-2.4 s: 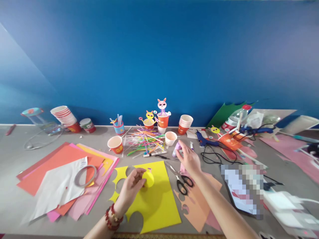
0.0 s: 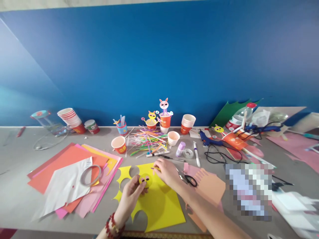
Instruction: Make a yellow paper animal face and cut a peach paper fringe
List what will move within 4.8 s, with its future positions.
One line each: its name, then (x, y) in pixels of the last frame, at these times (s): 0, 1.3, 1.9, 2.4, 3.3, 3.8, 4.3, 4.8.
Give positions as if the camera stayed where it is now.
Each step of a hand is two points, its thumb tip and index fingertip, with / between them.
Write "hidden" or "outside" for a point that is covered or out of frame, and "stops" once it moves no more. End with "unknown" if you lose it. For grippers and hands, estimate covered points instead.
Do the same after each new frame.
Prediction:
yellow paper animal face: (145, 181) (157, 183) (159, 186) (159, 187) (159, 186) (142, 173) (145, 175) (143, 173)
small pink and yellow paper ear: (153, 169) (158, 171) (159, 176) (159, 176) (159, 176) (140, 164) (143, 166) (141, 164)
left hand: (146, 181)/(143, 185) (155, 181)/(153, 182) (159, 183)/(155, 185) (160, 183)/(156, 185) (159, 183)/(156, 186) (143, 172)/(141, 174) (145, 174)/(143, 176) (142, 172)/(140, 174)
right hand: (156, 168)/(155, 170) (163, 170)/(157, 170) (163, 173)/(155, 169) (162, 174)/(155, 170) (162, 178)/(156, 170) (160, 173)/(158, 174) (157, 173)/(155, 174) (156, 175)/(155, 174)

